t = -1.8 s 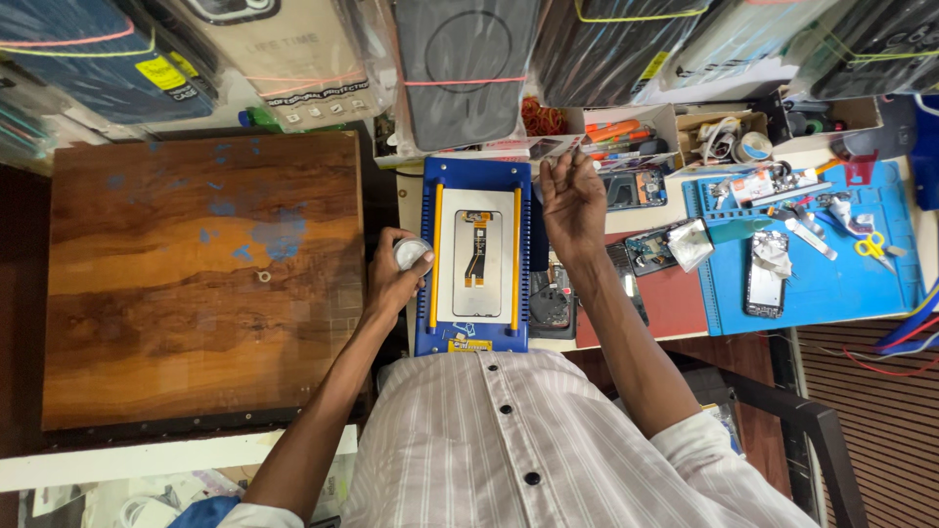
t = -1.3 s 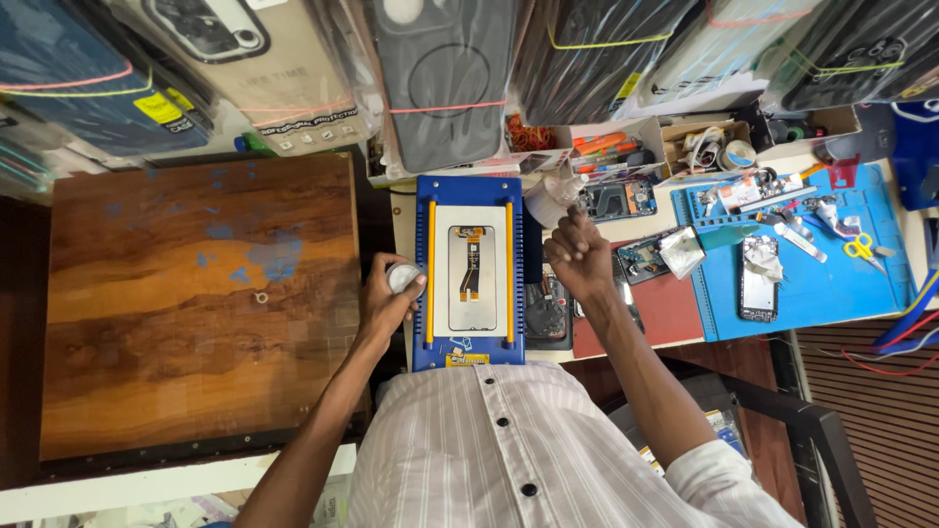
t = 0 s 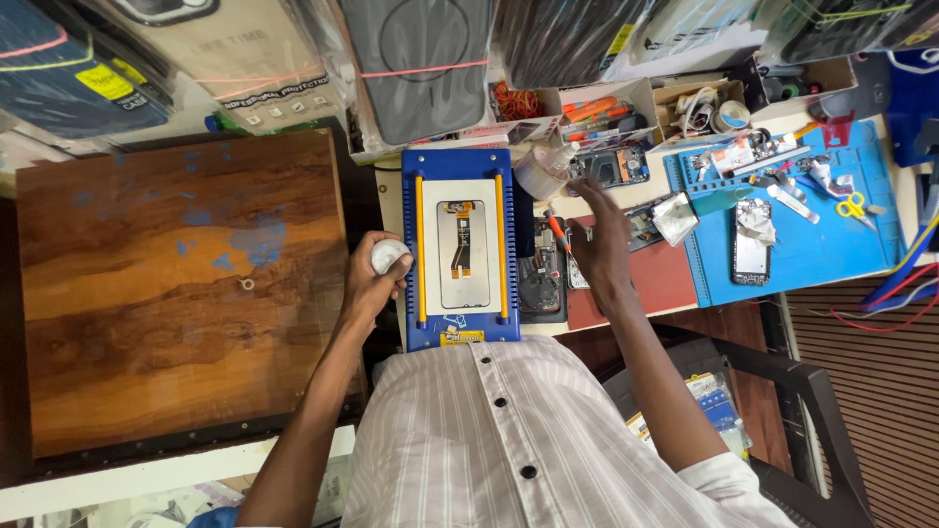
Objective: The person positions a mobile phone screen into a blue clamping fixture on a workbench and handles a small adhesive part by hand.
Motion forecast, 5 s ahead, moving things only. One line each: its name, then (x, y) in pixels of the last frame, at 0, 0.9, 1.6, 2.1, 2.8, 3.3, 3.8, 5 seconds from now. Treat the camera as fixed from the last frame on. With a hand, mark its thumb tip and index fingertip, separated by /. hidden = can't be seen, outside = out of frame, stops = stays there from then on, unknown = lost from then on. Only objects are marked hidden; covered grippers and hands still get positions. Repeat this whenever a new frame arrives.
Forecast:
small round white wire spool: (389, 257) (375, 265) (366, 288) (312, 290) (383, 242) (388, 216) stops
left hand: (413, 257)/(400, 246) (405, 270)/(383, 253) (395, 295)/(374, 272) (340, 297)/(327, 272) (396, 238)/(380, 218) (420, 219)/(400, 206) stops
right hand: (569, 220)/(573, 181) (424, 263)/(408, 255) (421, 290)/(395, 282) (384, 315)/(377, 321) (470, 174)/(465, 164) (443, 144)/(439, 153) (444, 144)/(444, 159) (501, 181)/(498, 183)

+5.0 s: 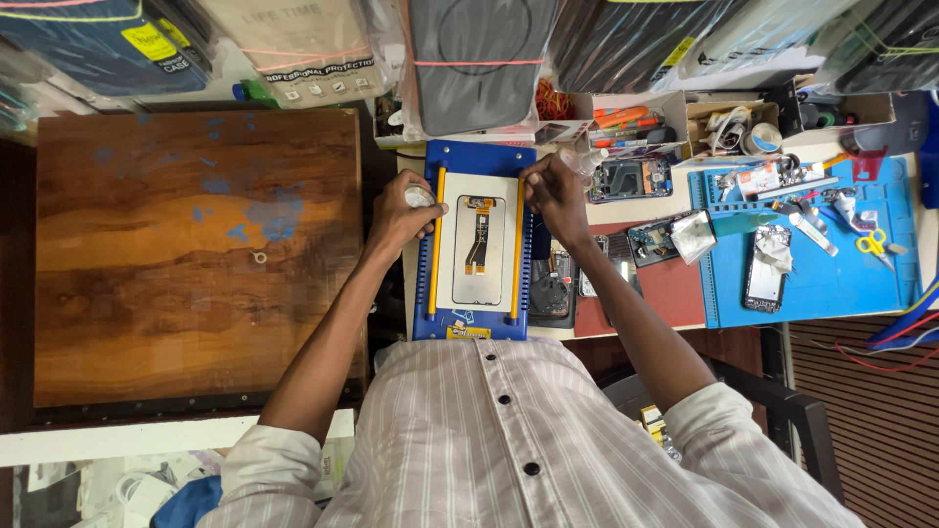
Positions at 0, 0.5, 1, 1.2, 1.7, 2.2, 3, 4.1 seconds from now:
small round white wire spool: (418, 198) (411, 214) (405, 219) (404, 211) (414, 207) (420, 225) (408, 249) (387, 248)
left hand: (444, 210)/(430, 193) (438, 224)/(423, 207) (433, 225)/(411, 211) (434, 217)/(411, 201) (442, 220)/(427, 197) (445, 231)/(427, 213) (432, 255)/(413, 239) (415, 252)/(392, 238)
right hand: (529, 176)/(526, 177) (530, 185)/(527, 185) (526, 189)/(521, 191) (532, 194)/(529, 196) (548, 204)/(544, 205) (552, 202)/(548, 204) (528, 191)/(525, 192) (510, 200)/(506, 201)

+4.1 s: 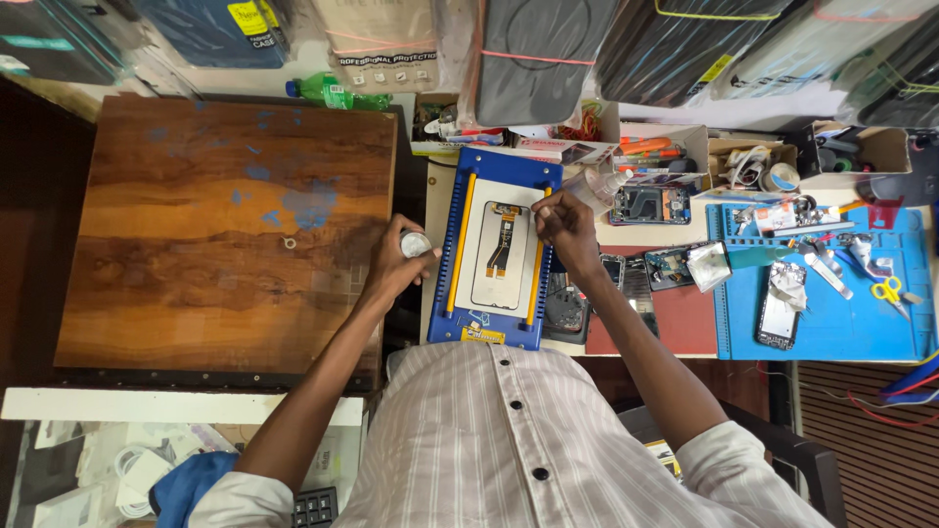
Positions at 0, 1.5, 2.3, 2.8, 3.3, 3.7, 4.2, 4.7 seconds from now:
small round white wire spool: (415, 245) (433, 216) (448, 203) (451, 203) (460, 204) (466, 213) (415, 227) (433, 248)
left hand: (442, 251)/(420, 236) (457, 223)/(439, 206) (468, 212)/(454, 192) (472, 214)/(459, 191) (485, 213)/(469, 184) (485, 228)/(480, 205) (440, 235)/(433, 216) (434, 227)/(445, 232)
right hand: (540, 209)/(535, 210) (569, 236)/(565, 237) (575, 263)/(571, 263) (577, 280)/(573, 281) (584, 297)/(581, 296) (585, 303)/(581, 302) (594, 281)/(589, 280) (617, 231)/(611, 234)

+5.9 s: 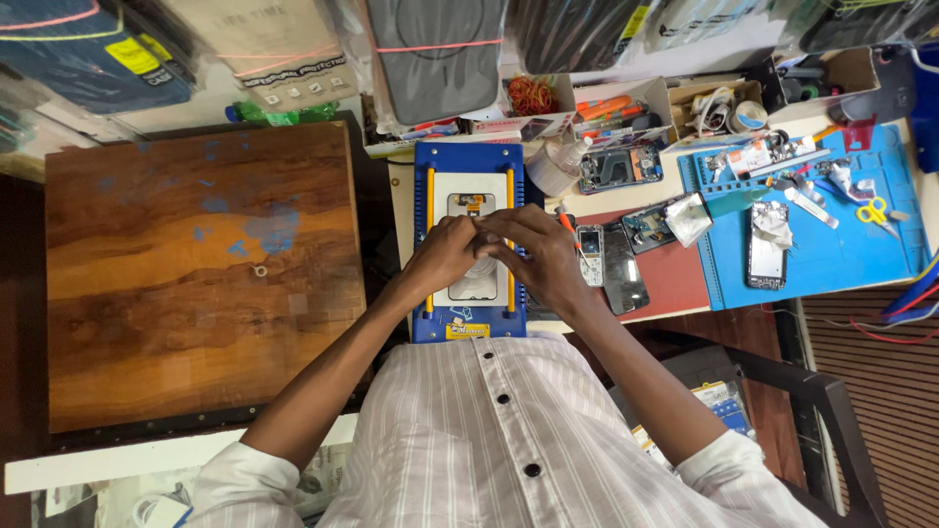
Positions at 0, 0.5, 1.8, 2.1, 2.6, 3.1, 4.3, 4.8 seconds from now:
small round white wire spool: (478, 264) (484, 272) (449, 197) (447, 201) (420, 182) (409, 180) (410, 194) (415, 192)
left hand: (487, 242)/(483, 241) (495, 253)/(491, 254) (451, 196)/(442, 175) (457, 200)/(465, 174) (439, 186)/(427, 157) (425, 187)/(395, 130) (436, 203)/(417, 188) (439, 202)/(418, 180)
right hand: (482, 255)/(480, 220) (495, 239)/(492, 234) (553, 214)/(558, 228) (542, 172)/(547, 166) (502, 151)/(496, 165) (491, 172)/(482, 166) (486, 178)/(501, 170) (508, 190)/(522, 185)

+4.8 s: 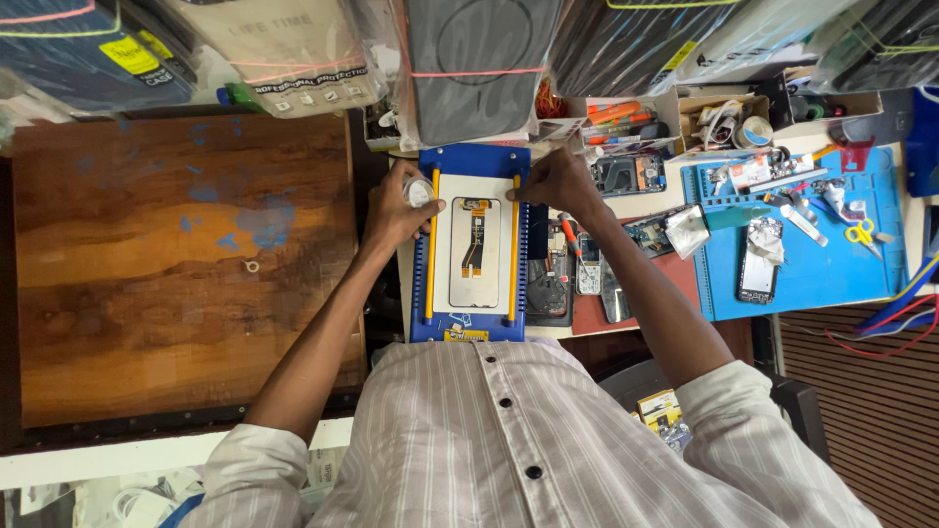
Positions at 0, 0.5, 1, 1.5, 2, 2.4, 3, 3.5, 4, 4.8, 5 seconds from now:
small round white wire spool: (418, 192) (417, 200) (423, 204) (415, 222) (401, 231) (402, 222) (407, 226) (398, 242) (386, 221) (382, 225) (387, 215)
left hand: (442, 204)/(422, 180) (444, 219)/(429, 197) (449, 221)/(433, 197) (438, 235)/(424, 216) (426, 240)/(409, 223) (428, 242)/(408, 210) (432, 239)/(411, 213) (424, 250)/(402, 230) (418, 227)/(389, 206) (413, 234)/(384, 209) (421, 229)/(390, 200)
right hand: (513, 194)/(527, 189) (521, 223)/(527, 229) (534, 237)/(539, 243) (525, 240)/(531, 244) (512, 244)/(517, 247) (510, 260)/(518, 263) (521, 261)/(532, 272) (511, 245)/(518, 250) (516, 245)/(519, 243) (514, 241)/(518, 240) (521, 243)/(526, 245)

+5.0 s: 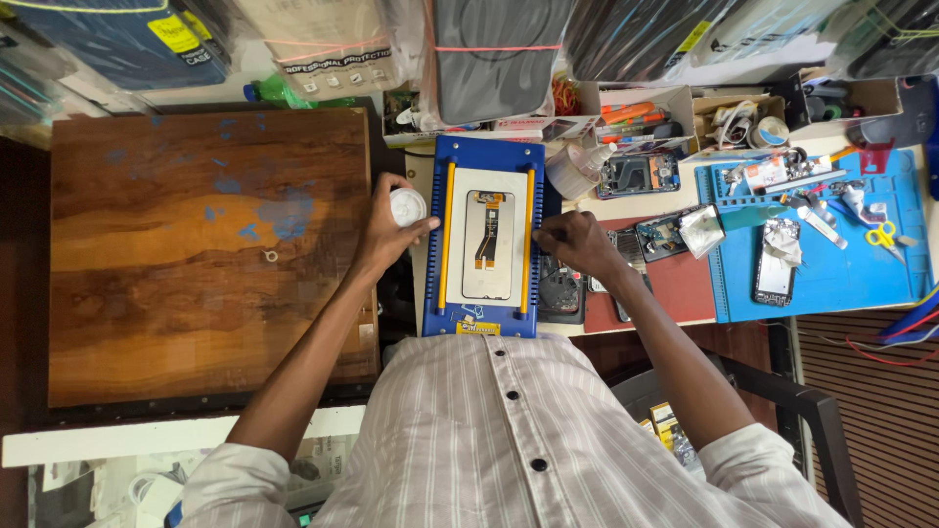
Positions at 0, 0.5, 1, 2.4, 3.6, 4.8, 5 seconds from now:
small round white wire spool: (406, 207) (417, 210) (393, 217) (396, 215) (398, 214) (391, 224) (382, 236)
left hand: (439, 222)/(409, 193) (443, 225)/(420, 193) (426, 227)/(396, 199) (429, 228)/(399, 198) (425, 231)/(399, 197) (419, 236)/(392, 207) (409, 248)/(381, 220)
right hand: (538, 237)/(543, 240) (548, 236)/(559, 244) (529, 230)/(532, 230) (559, 179)/(550, 186) (533, 234)/(538, 231) (527, 238)/(533, 244) (517, 236)/(523, 241)

